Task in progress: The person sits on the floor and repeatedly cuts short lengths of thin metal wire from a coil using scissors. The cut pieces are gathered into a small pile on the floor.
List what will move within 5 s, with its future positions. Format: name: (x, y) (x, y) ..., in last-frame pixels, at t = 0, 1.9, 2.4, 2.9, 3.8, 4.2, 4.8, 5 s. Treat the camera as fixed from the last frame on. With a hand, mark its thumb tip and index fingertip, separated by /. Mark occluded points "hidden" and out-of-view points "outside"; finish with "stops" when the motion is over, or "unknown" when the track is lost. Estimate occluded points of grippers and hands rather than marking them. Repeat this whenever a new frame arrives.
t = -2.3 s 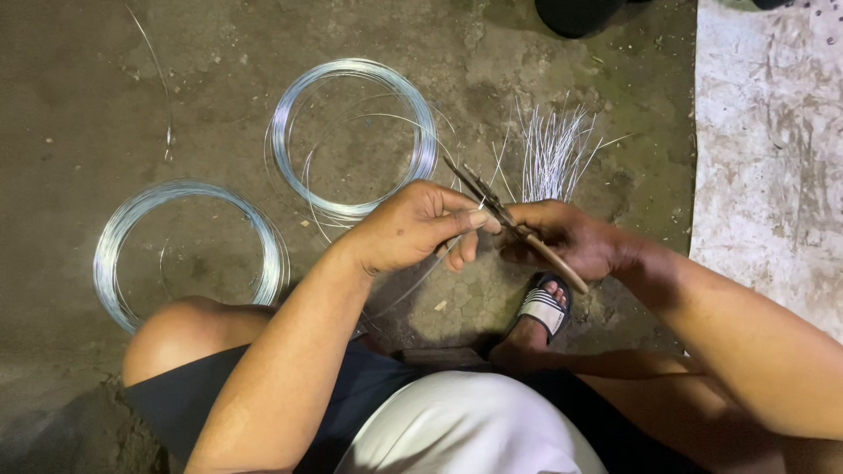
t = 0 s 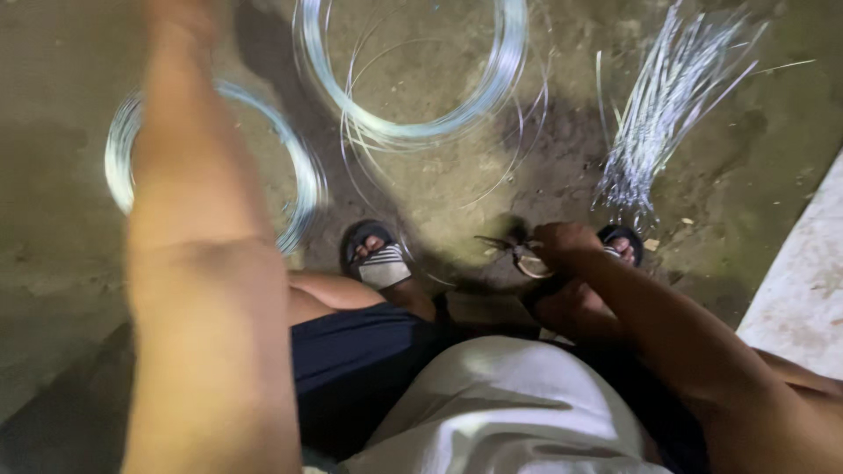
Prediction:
metal scissors with loop handles: (516, 250) outside stops
short thin wire piece: hidden hidden hidden hidden (750, 265) (703, 243) (733, 240) (754, 251)
left hand: outside/(223, 4) (520, 120)/(515, 136) (541, 204)/(537, 192) (683, 244)/(694, 235) (718, 296)/(737, 279) (707, 244)/(721, 218) (729, 262)/(730, 256) (743, 288)/(770, 248)
right hand: (535, 249)/(537, 237) outside outside/(836, 128) outside (816, 235)/(779, 225) (702, 260)/(668, 268) (754, 244)/(740, 228) (765, 230)/(741, 229)

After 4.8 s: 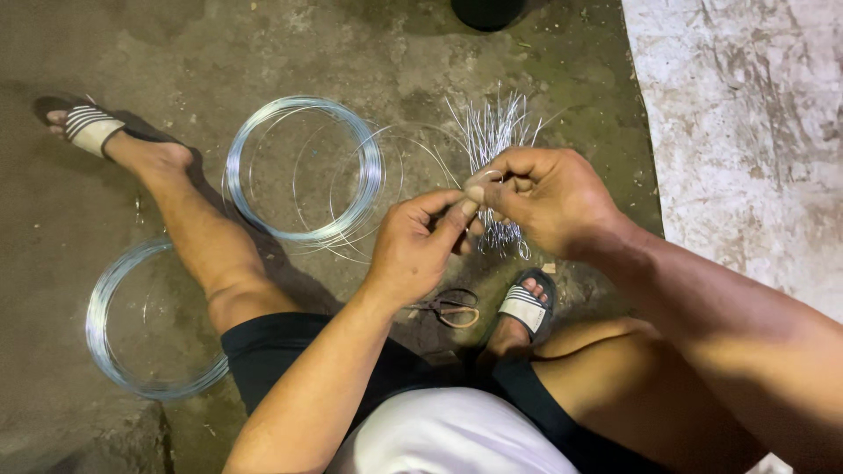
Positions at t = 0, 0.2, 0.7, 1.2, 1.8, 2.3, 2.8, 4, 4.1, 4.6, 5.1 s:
short thin wire piece: (472, 195) (478, 194) (468, 202) (463, 202) (468, 235) (451, 218) (469, 234) (450, 208) (450, 210) (456, 217) (443, 201)
left hand: (473, 208)/(482, 206) (470, 215)/(463, 185) (453, 220)/(451, 205) (448, 213)/(452, 209) (455, 248)/(452, 242) (441, 218)/(438, 206) (459, 245)/(461, 233) (442, 221)/(438, 210) (444, 224)/(438, 213) (441, 235)/(441, 220) (434, 212)/(430, 198)
right hand: (480, 191)/(477, 187) (486, 181)/(484, 189) (509, 174)/(487, 190) (488, 210)/(486, 201) (483, 221)/(479, 215) (470, 234)/(466, 225) (485, 218)/(487, 212) (462, 222)/(456, 229) (466, 224)/(464, 225) (458, 222)/(452, 230) (457, 218)/(451, 211)

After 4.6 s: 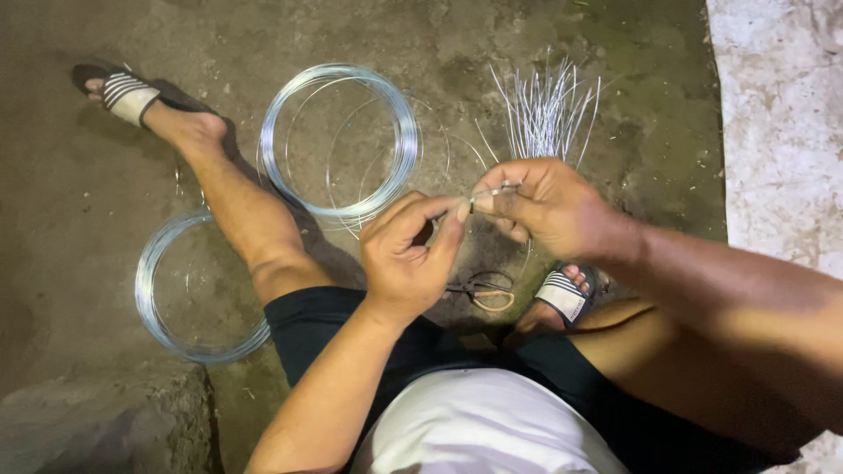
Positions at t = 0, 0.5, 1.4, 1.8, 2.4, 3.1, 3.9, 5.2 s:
short thin wire piece: (477, 196) (463, 179) (470, 204) (465, 196) (469, 209) (472, 210) (465, 203) (449, 183)
left hand: (461, 215)/(461, 200) (454, 191)/(450, 176) (457, 218)/(459, 209) (452, 213)/(452, 206) (459, 217)/(455, 209) (460, 223)/(458, 215) (451, 219)/(450, 205) (437, 189)/(440, 182)
right hand: (479, 201)/(472, 210) (478, 198)/(471, 189) (493, 196)/(486, 182) (480, 208)/(483, 192) (480, 219)/(475, 219) (483, 208)/(485, 214) (494, 218)/(490, 201) (568, 156)/(576, 160)

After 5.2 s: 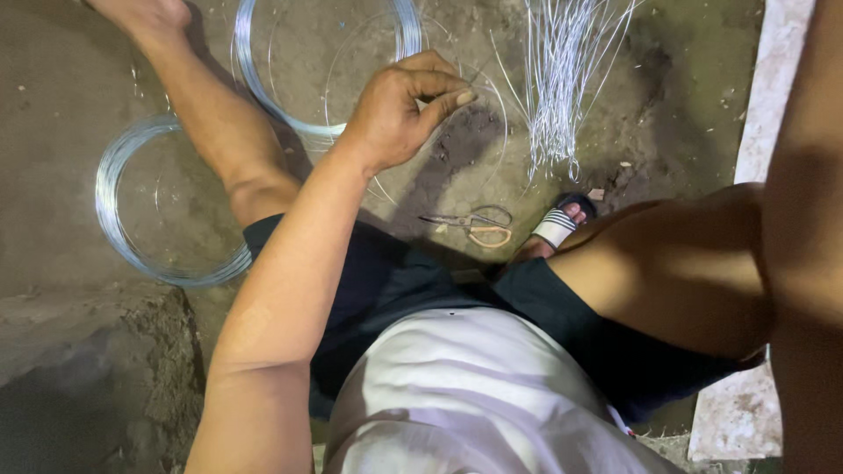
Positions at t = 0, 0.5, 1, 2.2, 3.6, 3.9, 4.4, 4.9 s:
metal scissors with loop handles: (472, 224) (472, 224) (465, 214) (338, 153) (438, 221) (442, 226) (454, 236) (454, 236)
short thin wire piece: (474, 90) (331, 67) hidden (265, 87) (91, 108) hidden hidden hidden
left hand: (460, 95)/(463, 88) (308, 38)/(319, 49) unknown
right hand: (612, 78)/(620, 85) (560, 175)/(573, 167) (476, 228)/(473, 220) (331, 168)/(328, 189) (452, 227)/(456, 219) (438, 211)/(445, 211) (491, 151)/(501, 140) (509, 156)/(515, 145)

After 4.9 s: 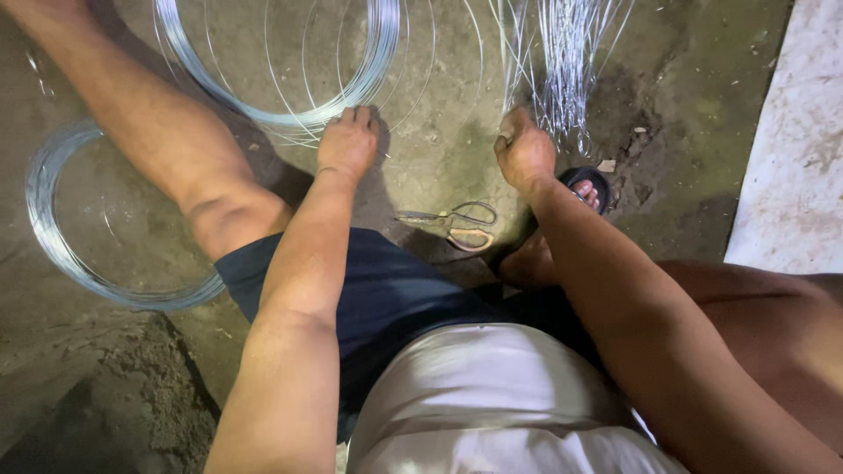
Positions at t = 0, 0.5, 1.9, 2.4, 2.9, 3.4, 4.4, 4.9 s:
short thin wire piece: (511, 86) (543, 71) (502, 82) (501, 95) (487, 101) (496, 114) (521, 207) (504, 181)
left hand: (368, 139)/(367, 132) (371, 74)/(382, 58) (486, 132)/(485, 104) (477, 139)/(479, 106) (462, 146)/(454, 122) (477, 155)/(477, 136) (493, 229)/(502, 213) (487, 209)/(490, 190)
right hand: (504, 140)/(510, 126) (590, 35)/(572, 35) (514, 64)/(503, 63) (561, 29)/(539, 24) (541, 64)/(515, 62) (538, 84)/(526, 87) (541, 177)/(531, 159) (524, 210)/(529, 197)

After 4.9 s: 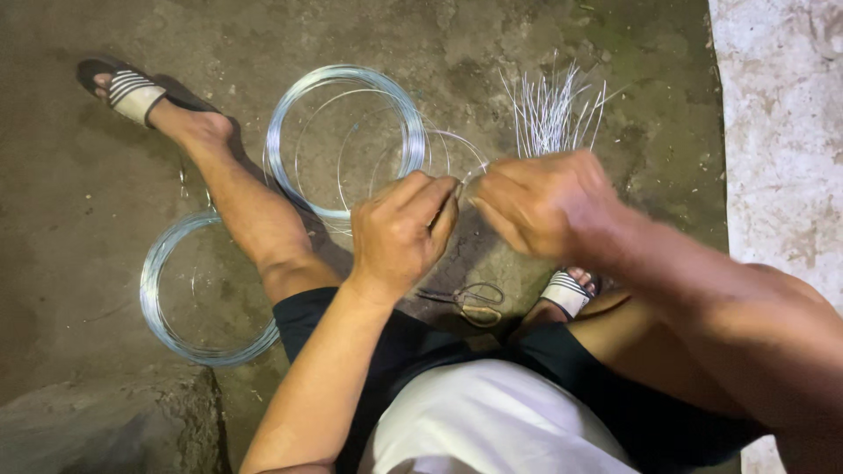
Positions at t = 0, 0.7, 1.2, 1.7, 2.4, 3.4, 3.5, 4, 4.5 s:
short thin wire piece: (465, 182) (464, 176) (471, 185) (460, 177) (454, 192) (468, 203) (467, 203) (465, 205) (473, 213)
left hand: (456, 198)/(455, 184) (453, 189)/(451, 174) (460, 200)/(461, 189) (448, 191)/(446, 176) (443, 196)/(442, 188) (453, 218)/(455, 206) (453, 215)/(455, 205) (452, 220)/(452, 213) (456, 225)/(458, 217)
right hand: (482, 202)/(484, 194) (478, 189)/(463, 194) (485, 187)/(485, 178) (472, 189)/(458, 192) (470, 206)/(487, 193) (490, 206)/(483, 187) (483, 213)/(480, 191) (477, 212)/(479, 199) (483, 231)/(477, 220)

